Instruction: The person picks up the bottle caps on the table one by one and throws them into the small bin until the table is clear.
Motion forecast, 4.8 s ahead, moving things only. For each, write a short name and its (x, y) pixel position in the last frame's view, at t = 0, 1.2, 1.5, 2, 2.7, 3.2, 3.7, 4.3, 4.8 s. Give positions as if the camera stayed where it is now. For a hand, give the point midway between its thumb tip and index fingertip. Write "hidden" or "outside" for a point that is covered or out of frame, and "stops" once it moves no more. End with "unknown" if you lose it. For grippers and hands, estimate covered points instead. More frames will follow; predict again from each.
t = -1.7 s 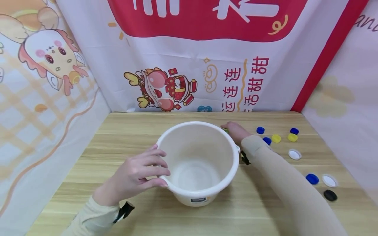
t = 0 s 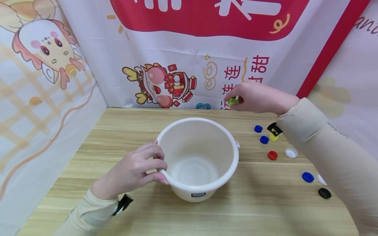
green bottle cap: (233, 102) (199, 112) (197, 114) (177, 172) stops
right hand: (224, 107) (191, 118) (190, 118) (186, 117) (213, 112) (250, 123) (271, 142) (271, 153) (267, 154)

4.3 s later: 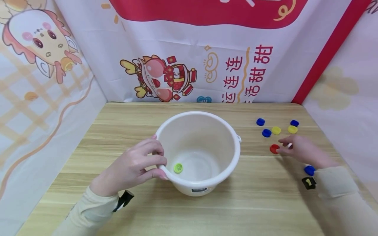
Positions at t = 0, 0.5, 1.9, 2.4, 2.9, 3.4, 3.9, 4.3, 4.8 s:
red bottle cap: (275, 149) (275, 148) (272, 149) (270, 138) (264, 131) (258, 120) (247, 113) (238, 113) (223, 117)
right hand: (274, 147) (270, 148) (267, 151) (264, 139) (257, 134) (253, 122) (243, 115) (233, 116) (218, 121)

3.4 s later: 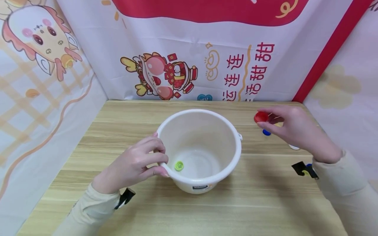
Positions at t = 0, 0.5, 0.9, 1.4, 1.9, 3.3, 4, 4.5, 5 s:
red bottle cap: (260, 117) (251, 110) (241, 111) (226, 115) (217, 124) hidden (210, 174) stops
right hand: (255, 120) (245, 113) (235, 114) (220, 119) (211, 128) (214, 127) (247, 112) (264, 118) (268, 128)

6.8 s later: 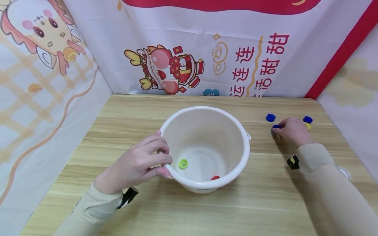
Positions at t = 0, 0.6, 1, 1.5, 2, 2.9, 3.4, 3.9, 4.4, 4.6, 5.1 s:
blue bottle cap: (276, 128) (278, 119) (271, 114) (264, 110) (250, 112) (234, 117) (232, 118) (231, 120) (222, 171) stops
right hand: (271, 130) (271, 120) (265, 115) (258, 111) (244, 114) (227, 119) stops

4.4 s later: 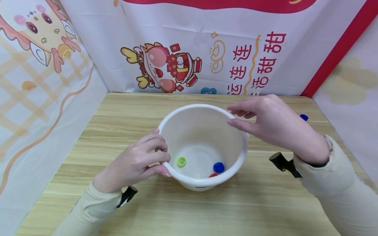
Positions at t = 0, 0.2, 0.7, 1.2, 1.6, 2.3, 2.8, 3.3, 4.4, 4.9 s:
blue bottle cap: (268, 116) (268, 116) (268, 116) (268, 116) (268, 116) (268, 116) (268, 116) (269, 110) (259, 103) (250, 103)

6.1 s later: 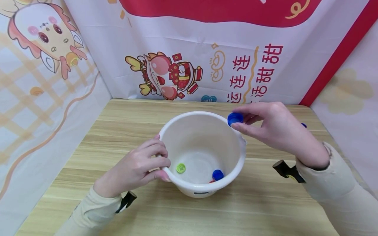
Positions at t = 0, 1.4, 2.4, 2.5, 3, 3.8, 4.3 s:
blue bottle cap: (235, 119) (230, 121) (205, 178) stops
right hand: (230, 122) (226, 124) (211, 133) (213, 131) (240, 128) (280, 140) (291, 139)

